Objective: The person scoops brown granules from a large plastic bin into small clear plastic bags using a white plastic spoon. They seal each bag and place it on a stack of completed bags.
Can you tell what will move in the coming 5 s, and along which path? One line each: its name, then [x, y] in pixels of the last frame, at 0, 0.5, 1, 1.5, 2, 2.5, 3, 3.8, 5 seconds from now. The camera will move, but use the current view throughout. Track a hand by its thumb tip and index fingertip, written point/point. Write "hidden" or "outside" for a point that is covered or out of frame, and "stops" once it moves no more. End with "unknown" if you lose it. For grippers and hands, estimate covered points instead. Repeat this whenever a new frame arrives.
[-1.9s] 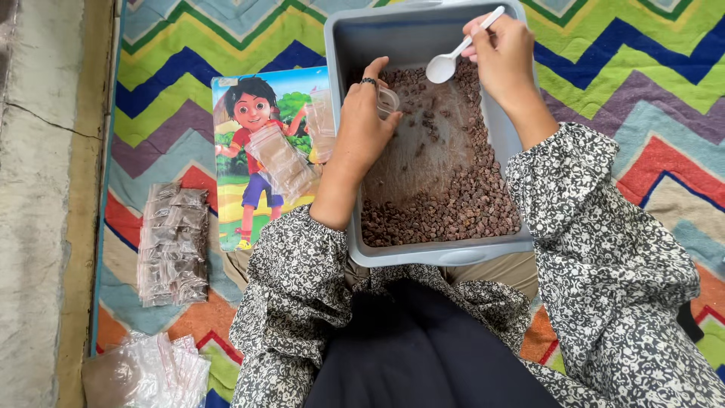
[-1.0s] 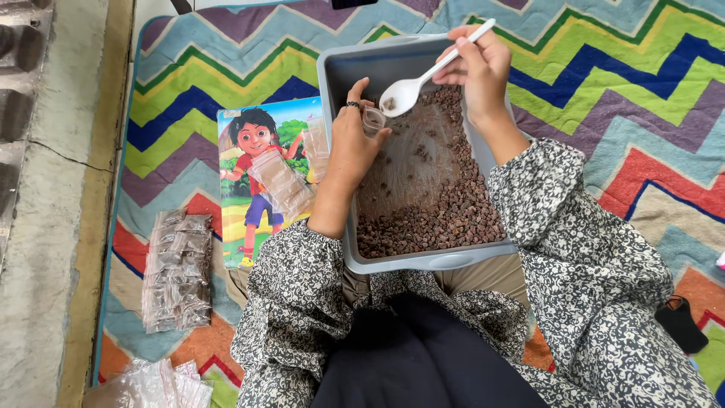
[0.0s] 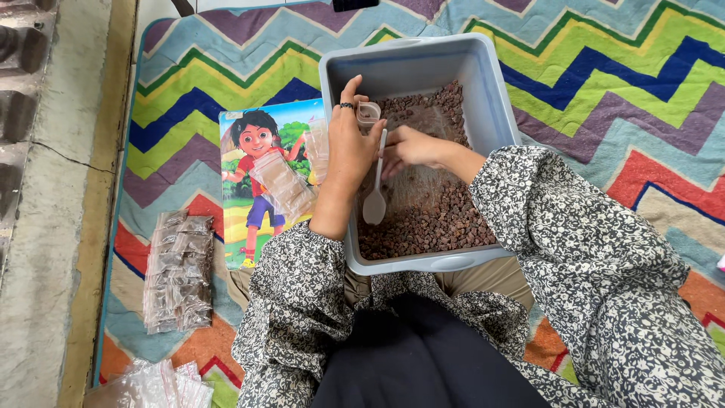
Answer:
white plastic spoon: [377, 184] [432, 70] [415, 106] [387, 174] [418, 82] [417, 149] [407, 177] stops
small clear zip bag: [368, 114] [375, 117] [370, 119] [371, 118] [375, 123] [374, 117] [377, 113] [394, 119] [383, 109]
left hand: [381, 124]/[355, 79] [391, 129]/[365, 77] [383, 131]/[361, 82] [383, 131]/[360, 81] [390, 136]/[366, 81] [389, 124]/[364, 81] [400, 120]/[367, 79] [383, 106]/[386, 106] [381, 113]/[375, 93]
right hand: [377, 154]/[372, 158] [469, 42]/[458, 37] [426, 86]/[416, 85] [390, 141]/[380, 145] [444, 63]/[439, 54] [424, 123]/[422, 90] [389, 118]/[388, 123] [399, 104]/[398, 105] [398, 125]/[398, 123]

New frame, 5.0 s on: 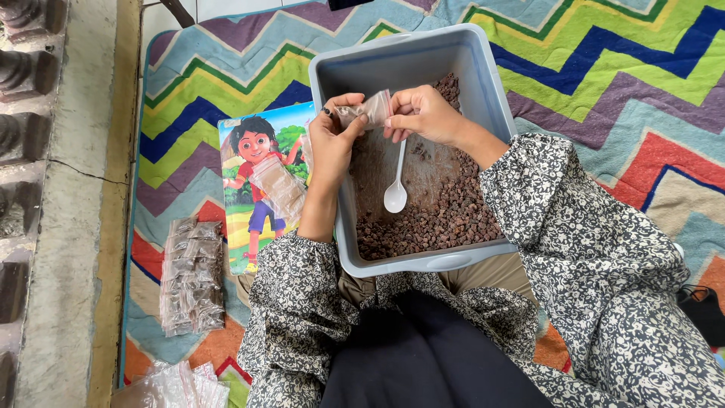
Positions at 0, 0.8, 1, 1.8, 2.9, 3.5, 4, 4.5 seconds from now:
small clear zip bag: [368, 111] [383, 120] [379, 124] [379, 126] [380, 115] [375, 115] [368, 116] [365, 117]
left hand: [366, 115]/[359, 95] [380, 118]/[377, 118] [380, 114]/[379, 114] [377, 115]/[381, 115] [383, 132]/[381, 117] [381, 118]/[377, 116] [383, 121]/[376, 112] [371, 116]/[356, 98]
right hand: [384, 126]/[384, 124] [388, 106]/[389, 106] [384, 113]/[385, 110] [385, 116]/[388, 111] [397, 114]/[393, 101] [391, 102]/[382, 97] [389, 116]/[386, 105] [384, 125]/[377, 121]

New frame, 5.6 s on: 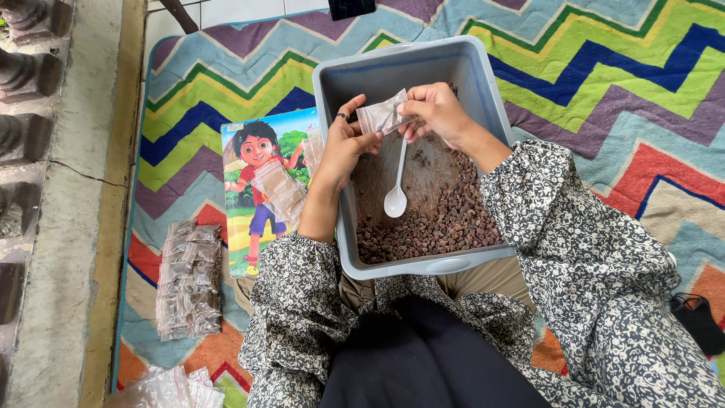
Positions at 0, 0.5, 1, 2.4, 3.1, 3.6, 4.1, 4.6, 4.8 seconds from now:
small clear zip bag: [383, 114] [382, 118] [376, 119] [339, 97] [133, 222] [216, 224] [210, 231] stops
left hand: [380, 135]/[365, 101] [383, 127]/[374, 105] [379, 127]/[378, 110] [297, 107]/[293, 92] [77, 244]/[73, 237] [179, 231]/[179, 223] [168, 232]/[167, 229] [120, 209]/[118, 203] [177, 207]/[177, 203]
right hand: [400, 111]/[405, 116] [397, 118]/[398, 123] [390, 122]/[390, 127] [343, 115]/[345, 117] [119, 239]/[128, 241] [194, 225]/[204, 223] [178, 225]/[189, 220] [130, 160]/[152, 168] [194, 152]/[212, 162]

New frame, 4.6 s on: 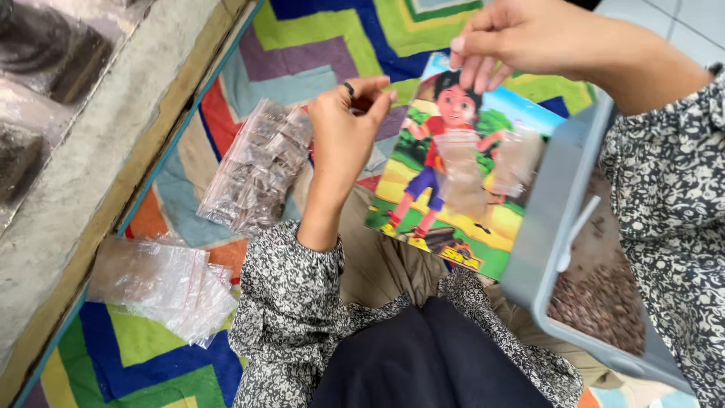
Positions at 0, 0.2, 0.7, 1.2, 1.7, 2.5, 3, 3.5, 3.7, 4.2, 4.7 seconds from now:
white plastic spoon: [575, 232] [575, 232] [575, 232] [575, 232] [575, 232] [575, 232] [575, 232] [576, 237] [595, 246] [607, 248] [667, 178]
small clear zip bag: [458, 151] [458, 151] [462, 148] [459, 146] [699, 174] [695, 193] [676, 196] [660, 197] [662, 194] [666, 195] [672, 188]
left hand: [392, 92]/[391, 82] [459, 137]/[455, 130] [457, 159]/[445, 159] [451, 153]/[444, 156] [666, 195]/outside [669, 207]/[703, 175] [656, 211]/[687, 180] [640, 206]/[663, 179] [640, 207]/[669, 176] [646, 210]/[669, 176] [657, 203]/[680, 165]
right hand: [454, 45]/[455, 69] [537, 92]/[532, 114] [481, 140]/[470, 136] [470, 148]/[472, 143] [694, 178]/[699, 167] [687, 193]/[697, 176] [662, 191]/[672, 187] [605, 196]/[621, 212] [607, 191]/[615, 213] [613, 204]/[626, 218] [698, 161]/[704, 154]

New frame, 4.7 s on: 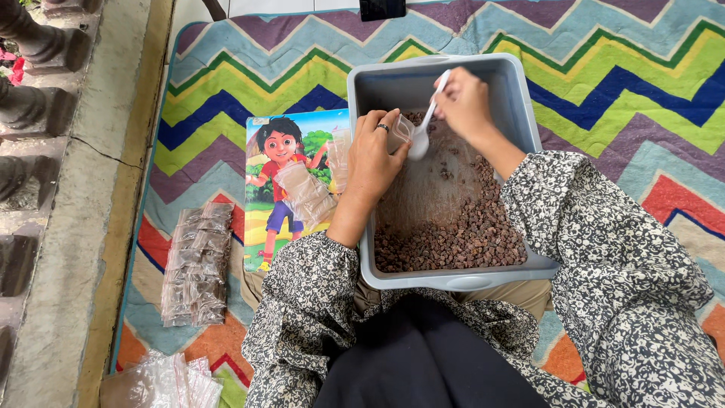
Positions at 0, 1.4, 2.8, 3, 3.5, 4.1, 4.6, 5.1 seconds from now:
white plastic spoon: [428, 117] [457, 80] [443, 148] [464, 93] [463, 87] [463, 88] [461, 89] [467, 80]
right hand: [440, 93]/[437, 87] [500, 38]/[496, 29] [446, 105]/[439, 109] [499, 57]/[493, 52] [503, 48]/[507, 36] [499, 53]/[500, 43] [499, 57]/[500, 45] [506, 54]/[506, 41]

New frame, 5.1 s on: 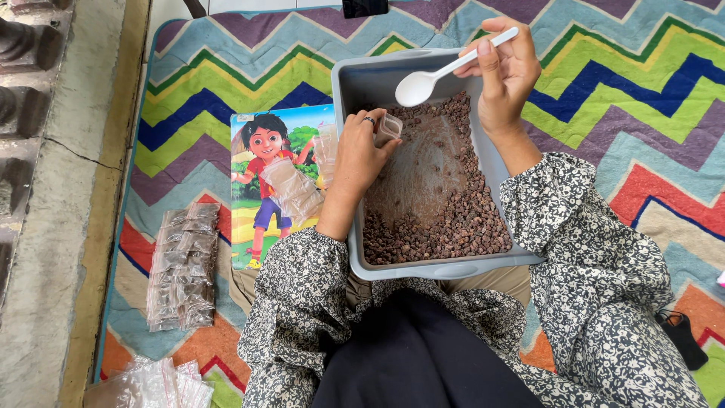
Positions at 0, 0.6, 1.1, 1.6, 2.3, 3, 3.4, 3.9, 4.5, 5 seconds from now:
white plastic spoon: [449, 68] [453, 114] [454, 161] [450, 174] [447, 189] [446, 70] [442, 71] [437, 102] [410, 218] [433, 113]
right hand: [485, 41]/[485, 29] [457, 86]/[452, 90] [445, 129]/[446, 138] [436, 153]/[436, 161] [428, 160]/[427, 170] [482, 27]/[480, 23] [479, 26]/[475, 23] [448, 77]/[440, 78] [396, 189]/[397, 197] [449, 72]/[438, 71]

